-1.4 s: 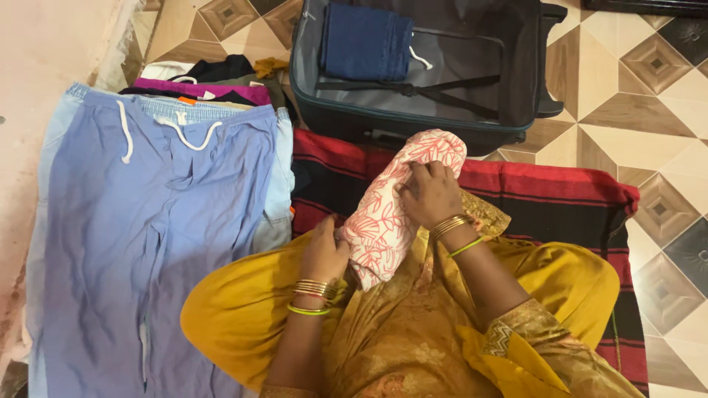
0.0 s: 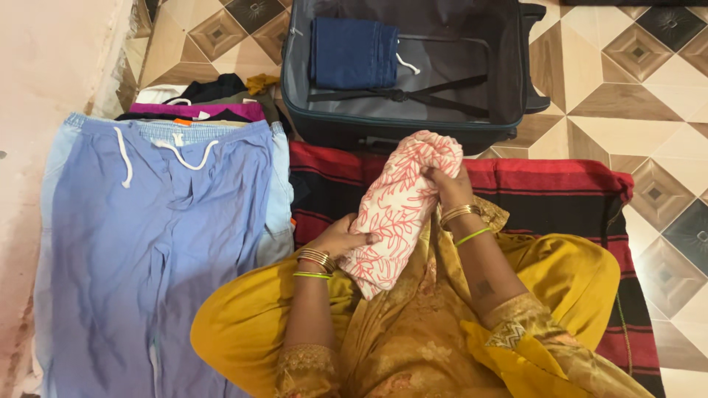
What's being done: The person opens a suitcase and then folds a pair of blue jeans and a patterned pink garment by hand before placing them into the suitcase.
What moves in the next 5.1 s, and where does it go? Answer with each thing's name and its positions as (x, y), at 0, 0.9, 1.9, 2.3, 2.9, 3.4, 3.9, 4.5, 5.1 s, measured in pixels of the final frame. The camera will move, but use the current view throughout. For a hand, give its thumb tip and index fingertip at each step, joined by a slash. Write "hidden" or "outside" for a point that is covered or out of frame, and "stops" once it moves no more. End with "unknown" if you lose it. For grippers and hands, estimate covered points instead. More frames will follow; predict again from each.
pink and white leaf-patterned garment: (400, 212) (421, 205) (381, 86) (376, 110) (370, 87) (367, 98) (364, 98) (363, 105) (374, 96)
left hand: (376, 238)/(373, 221) (374, 260)/(381, 225) (326, 81)/(335, 58) (325, 106)/(324, 95) (357, 103)/(367, 77) (334, 102)/(343, 75) (322, 93)/(328, 72) (321, 84)/(318, 73) (344, 97)/(335, 91)
right hand: (427, 169)/(432, 154) (456, 166)/(466, 141) (444, 96)/(446, 95) (423, 130)/(431, 137) (390, 96)/(392, 66) (403, 121)/(399, 87) (403, 128)/(400, 87) (403, 135)/(400, 96) (410, 117)/(403, 118)

